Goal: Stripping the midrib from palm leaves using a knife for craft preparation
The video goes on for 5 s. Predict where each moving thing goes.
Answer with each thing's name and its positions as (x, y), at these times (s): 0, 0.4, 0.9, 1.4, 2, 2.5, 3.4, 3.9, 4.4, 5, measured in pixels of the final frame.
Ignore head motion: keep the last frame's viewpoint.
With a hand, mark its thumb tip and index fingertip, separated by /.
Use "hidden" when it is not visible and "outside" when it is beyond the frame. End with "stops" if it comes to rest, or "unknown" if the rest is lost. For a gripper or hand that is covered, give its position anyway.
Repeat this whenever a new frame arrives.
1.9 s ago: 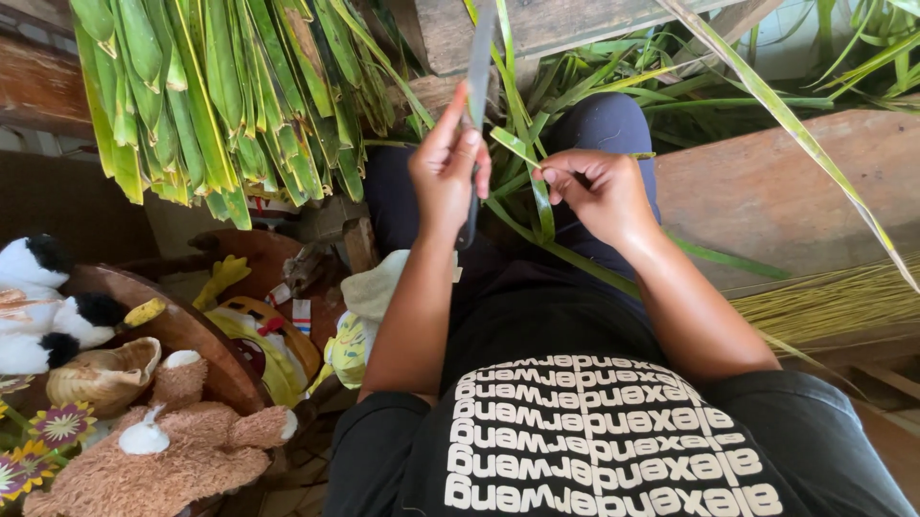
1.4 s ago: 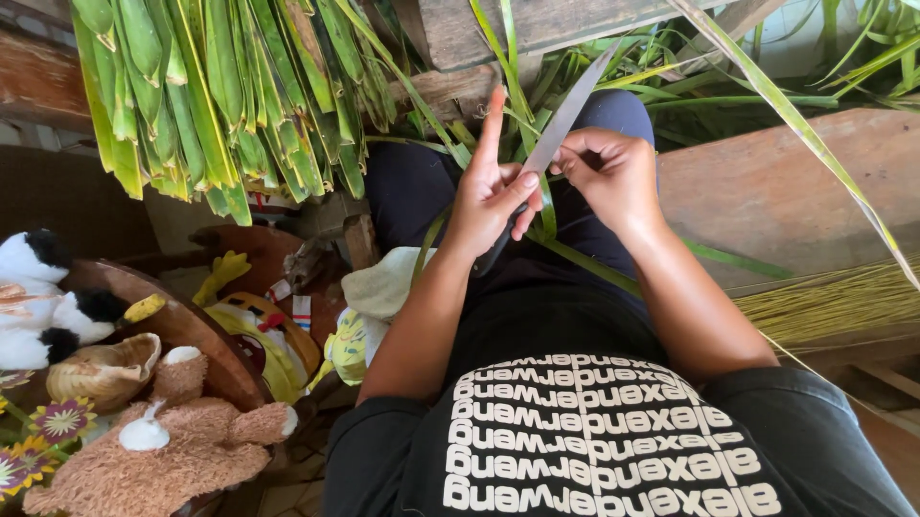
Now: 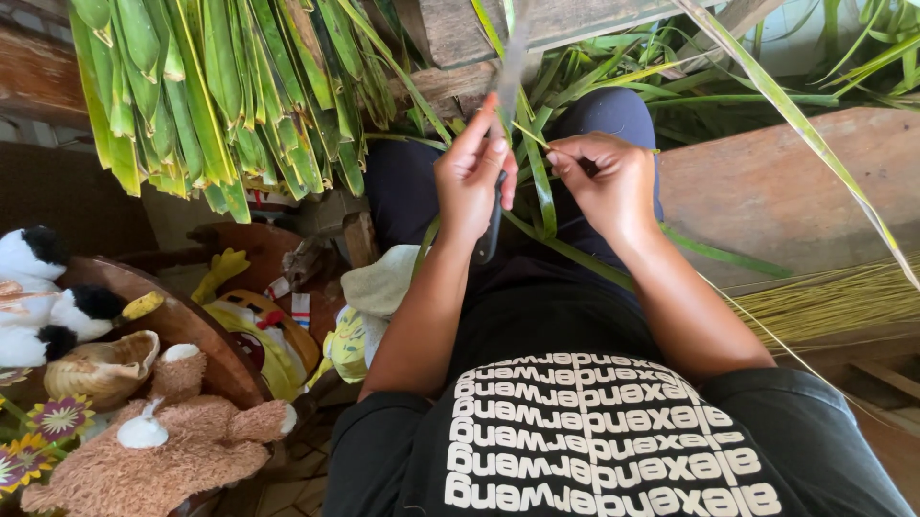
knife with black handle: (500, 129) (533, 156) (536, 160) (497, 139) (428, 124) (420, 195) (367, 178) (399, 131) (398, 143) (343, 165)
thin yellow-green palm midrib: (668, 247) (667, 245) (653, 220) (668, 229) (692, 238) (469, 206) (413, 114) (416, 56) (423, 40) hidden
narrow green leaf strip: (722, 256) (722, 256) (722, 256) (722, 256) (722, 256) (722, 256) (722, 256) (722, 256) (722, 256) (413, 63)
left hand: (504, 144)/(492, 96) (535, 167)/(528, 113) (535, 175)/(520, 112) (499, 151)/(484, 104) (432, 128)/(407, 88) (449, 207)/(415, 167) (383, 199)/(373, 170) (416, 137)/(407, 123) (408, 145)/(409, 131) (350, 161)/(338, 141)
right hand: (561, 159)/(557, 149) (554, 155)/(548, 150) (563, 156)/(559, 153) (563, 161)/(559, 159) (586, 162)/(575, 162) (495, 202)/(481, 204) (396, 141)/(397, 132) (408, 69)/(407, 73) (408, 58)/(414, 57) (392, 144)/(391, 134)

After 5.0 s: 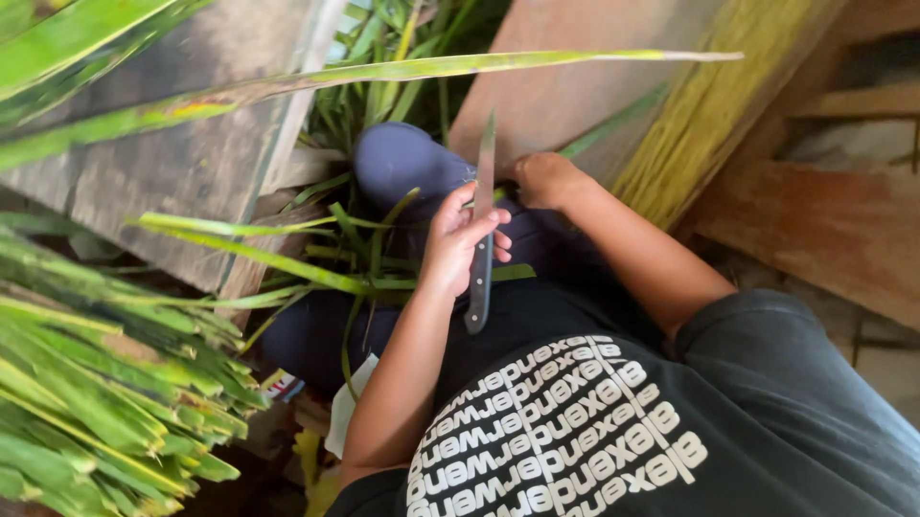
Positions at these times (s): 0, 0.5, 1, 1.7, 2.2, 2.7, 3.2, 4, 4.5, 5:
knife with black handle: (483, 213) (472, 189) (428, 191) (449, 202) (394, 199) (374, 200) (369, 195) (566, 213) (596, 226) (626, 238)
long green palm leaflet with dry tip: hidden hidden hidden hidden hidden hidden (367, 104) (590, 148) (612, 161) (643, 184)
narrow green leaf strip: (589, 139) (526, 154) hidden hidden hidden hidden hidden hidden hidden hidden
left hand: (496, 214)/(481, 186) (482, 199)/(467, 164) (440, 190)/(419, 165) (463, 212)/(440, 177) (408, 213)/(381, 180) (394, 209)/(354, 179) (388, 206)/(353, 178) (592, 222)/(564, 194) (624, 239)/(599, 203) (624, 251)/(632, 247)
right hand: (516, 196)/(514, 184) (533, 172)/(536, 161) (479, 171)/(466, 152) (481, 205)/(471, 178) (400, 155)/(383, 128) (342, 106)/(338, 102) (339, 91)/(343, 89) (599, 262)/(606, 246) (641, 263)/(649, 226) (657, 249)/(650, 241)

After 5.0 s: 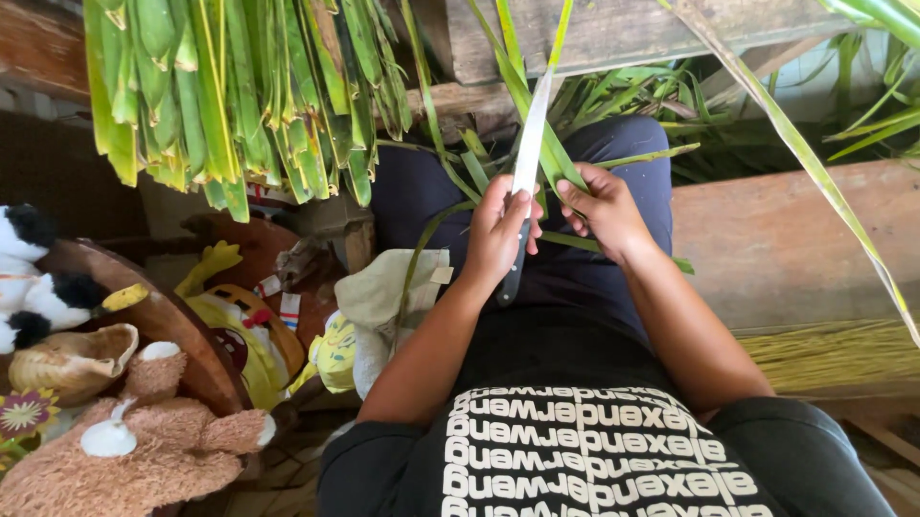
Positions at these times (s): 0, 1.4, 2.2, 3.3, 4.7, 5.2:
knife with black handle: (525, 180) (545, 194) (541, 199) (523, 181) (527, 157) (536, 164)
long green palm leaflet with dry tip: (535, 122) (526, 106) (519, 113) (526, 133) (555, 157) (553, 147)
left hand: (524, 192)/(534, 187) (525, 211)/(535, 168) (532, 213)/(536, 175) (522, 182)/(515, 151) (524, 162)/(518, 130) (536, 170)/(526, 135)
right hand: (562, 185)/(557, 179) (565, 181)/(554, 194) (565, 192)/(559, 187) (567, 210)/(562, 209) (585, 227)/(568, 209) (579, 206)/(568, 185)

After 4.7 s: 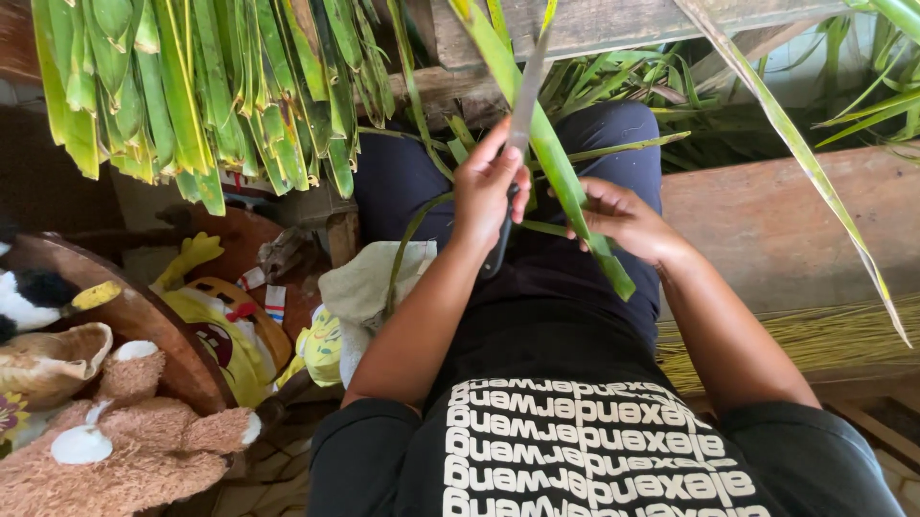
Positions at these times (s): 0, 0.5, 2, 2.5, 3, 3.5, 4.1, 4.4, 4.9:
knife with black handle: (517, 144) (527, 152) (539, 152) (538, 156) (520, 145) (549, 160) (502, 138) (536, 148) (487, 131)
long green palm leaflet with dry tip: (546, 144) (545, 133) (559, 148) (555, 148) (549, 148) (563, 142) (542, 148) (557, 148) (530, 133)
left hand: (514, 149)/(508, 115) (527, 157)/(516, 120) (536, 167)/(525, 128) (538, 167)/(525, 125) (518, 159)/(506, 122) (544, 175)/(535, 137) (500, 152)/(486, 118) (530, 170)/(517, 132) (487, 139)/(469, 106)
right hand: (577, 216)/(560, 198) (571, 195)/(560, 172) (562, 185)/(560, 176) (571, 201)/(566, 191) (570, 206)/(559, 187) (565, 173)/(561, 165) (577, 200)/(571, 195) (556, 162)/(550, 156) (575, 182)/(571, 179)

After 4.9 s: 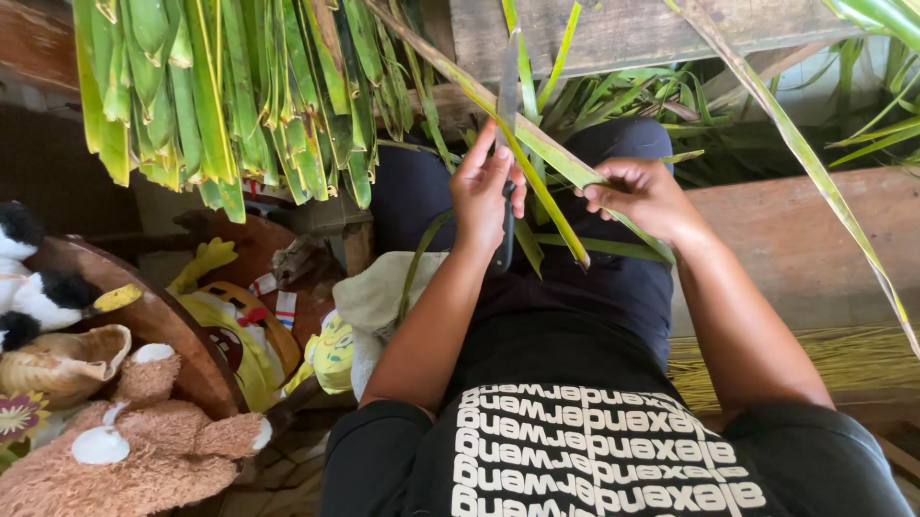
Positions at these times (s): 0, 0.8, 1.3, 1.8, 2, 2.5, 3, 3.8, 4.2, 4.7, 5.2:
knife with black handle: (505, 144) (492, 125) (487, 127) (485, 128) (483, 125) (498, 129) (506, 137) (514, 144) (481, 140) (465, 165) (456, 175)
long green palm leaflet with dry tip: (546, 146) (536, 134) (537, 138) (529, 140) (529, 141) (540, 142) (551, 136) (560, 143) (563, 155) (579, 163) (574, 195)
left hand: (504, 152)/(487, 119) (491, 133)/(473, 100) (485, 132)/(466, 102) (482, 137)/(466, 104) (482, 137)/(466, 102) (495, 145)/(487, 97) (495, 156)/(499, 114) (494, 172)/(504, 133) (477, 158)/(477, 113) (440, 206)/(442, 150) (425, 214)/(437, 169)
right hand: (590, 196)/(586, 192) (559, 164)/(554, 164) (554, 163)/(544, 158) (514, 129)/(509, 125) (513, 129)/(507, 122) (512, 113)/(504, 106) (520, 117)/(514, 111) (533, 125)/(523, 128) (523, 146)/(523, 143) (533, 124)/(535, 124) (513, 171)/(506, 167)

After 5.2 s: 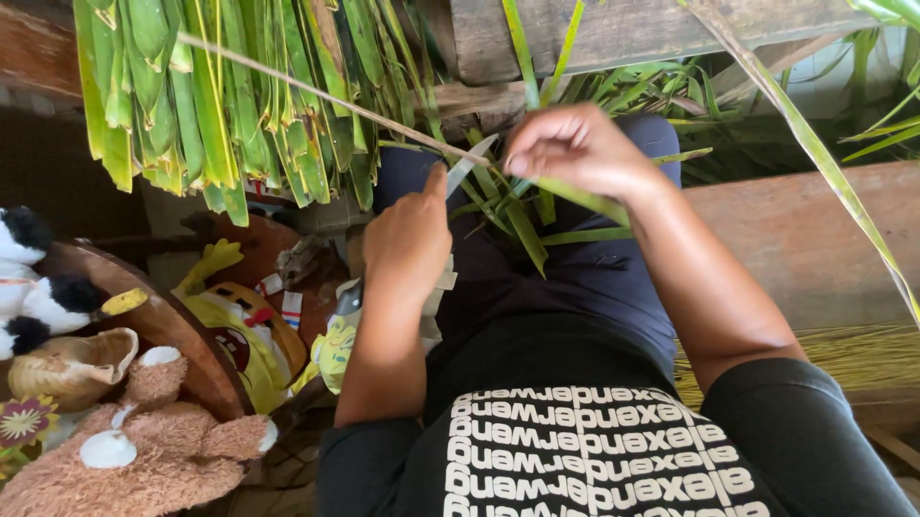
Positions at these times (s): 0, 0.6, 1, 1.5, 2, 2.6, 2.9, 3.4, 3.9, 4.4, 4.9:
knife with black handle: (456, 175) (465, 185) (417, 206) (544, 183) (453, 137) (504, 153) (537, 182) (536, 178) (531, 170) (527, 166) (525, 163)
long green palm leaflet with dry tip: (575, 194) (564, 199) (587, 171) (539, 169) (518, 149) (520, 137) (524, 131) (516, 130) (506, 141) (505, 122) (499, 113)
left hand: (425, 215)/(437, 169) (437, 225)/(443, 169) (399, 233)/(405, 184) (537, 196)/(546, 191) (450, 145)/(450, 102) (501, 174)/(502, 125) (528, 202)/(529, 142) (529, 194)/(527, 141) (525, 183)/(528, 137) (525, 180)/(520, 135) (521, 176)/(514, 133)
right hand: (513, 170)/(505, 166) (491, 167)/(488, 162) (517, 113)/(524, 112) (488, 127)/(481, 95) (571, 194)/(573, 196) (553, 171)/(563, 191) (567, 162)/(554, 175) (562, 154)/(565, 169) (561, 161)/(551, 148) (549, 171)/(540, 158) (552, 170)/(541, 155)

